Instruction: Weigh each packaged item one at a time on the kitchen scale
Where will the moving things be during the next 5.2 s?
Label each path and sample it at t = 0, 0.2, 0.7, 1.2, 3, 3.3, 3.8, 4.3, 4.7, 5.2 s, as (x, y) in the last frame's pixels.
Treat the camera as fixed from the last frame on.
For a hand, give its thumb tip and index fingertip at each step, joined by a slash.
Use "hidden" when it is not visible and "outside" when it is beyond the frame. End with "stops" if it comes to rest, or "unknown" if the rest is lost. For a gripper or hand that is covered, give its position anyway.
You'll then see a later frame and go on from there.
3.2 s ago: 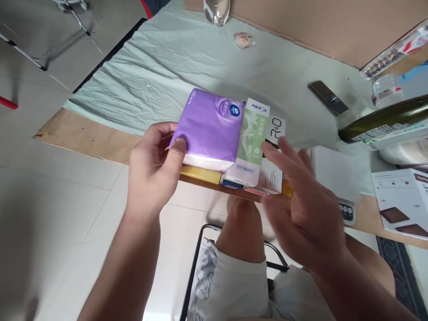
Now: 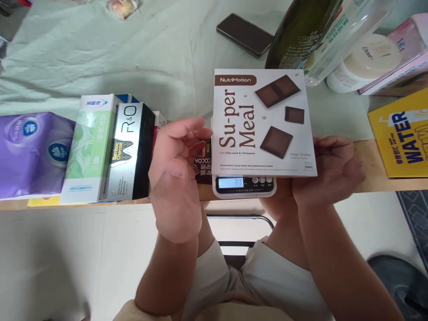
white Super Meal box: (263, 122) (263, 122) (263, 122) (263, 122) hidden (182, 76) (177, 74) (148, 74) (154, 78) (169, 79)
right hand: (358, 152)/(321, 148) (357, 157)/(314, 149) (333, 168)/(308, 148) (337, 165)/(308, 147) unknown

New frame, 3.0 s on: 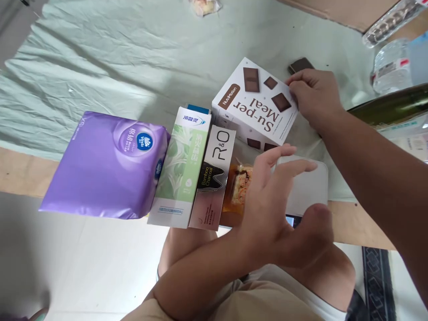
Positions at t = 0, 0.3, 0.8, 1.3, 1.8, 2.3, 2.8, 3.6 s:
left hand: (326, 203)/(323, 172) (323, 202)/(323, 184) (318, 208)/(313, 182) (293, 177)/(272, 141) (289, 167)/(286, 140) (278, 164)/(263, 137) (274, 160)/(263, 137) (375, 202)/(341, 222)

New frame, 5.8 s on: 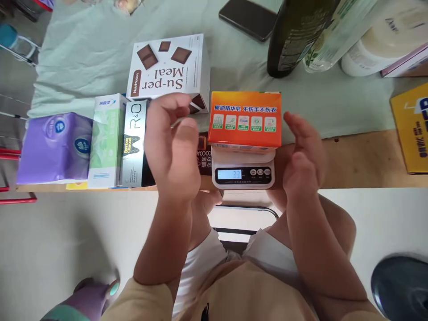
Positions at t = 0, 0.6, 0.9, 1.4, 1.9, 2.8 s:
orange soap multipack: (245, 120) (245, 120) (245, 120) (245, 120) (231, 126) (54, 130)
left hand: (194, 114)/(196, 106) (209, 121)/(205, 143) (188, 117)/(202, 143) (198, 99)/(201, 110) (206, 127)/(211, 115) unknown
right hand: (295, 153)/(292, 121) (312, 147)/(295, 132) (309, 146)/(291, 135) (303, 149)/(287, 139) (244, 153)/(245, 96) (97, 162)/(24, 114)

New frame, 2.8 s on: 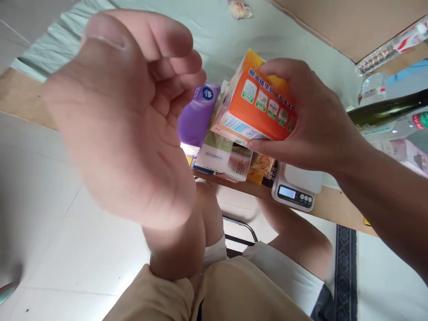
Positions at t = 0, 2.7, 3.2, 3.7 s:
orange soap multipack: (257, 103) (238, 106) stops
yellow WATER box: hidden (411, 204) (381, 185) (342, 159)
right hand: (254, 141)/(251, 78) (403, 226)/(404, 213) unknown

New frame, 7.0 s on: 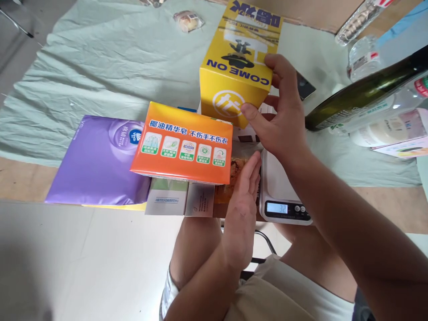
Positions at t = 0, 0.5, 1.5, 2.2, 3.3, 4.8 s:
yellow WATER box: (239, 61) (230, 58) stops
white Dove cream jar: (388, 131) (388, 131) (388, 131) (406, 126) (402, 151) (374, 188)
left hand: (240, 195)/(262, 154) (244, 189)/(272, 160) (398, 228)/(382, 206) (401, 147)/(416, 135) (395, 174)/(402, 145) (339, 212)/(327, 142)
right hand: (240, 111)/(260, 64) (260, 122)/(289, 64) outside/(418, 159) outside/(425, 192) outside (376, 201)/(364, 203)

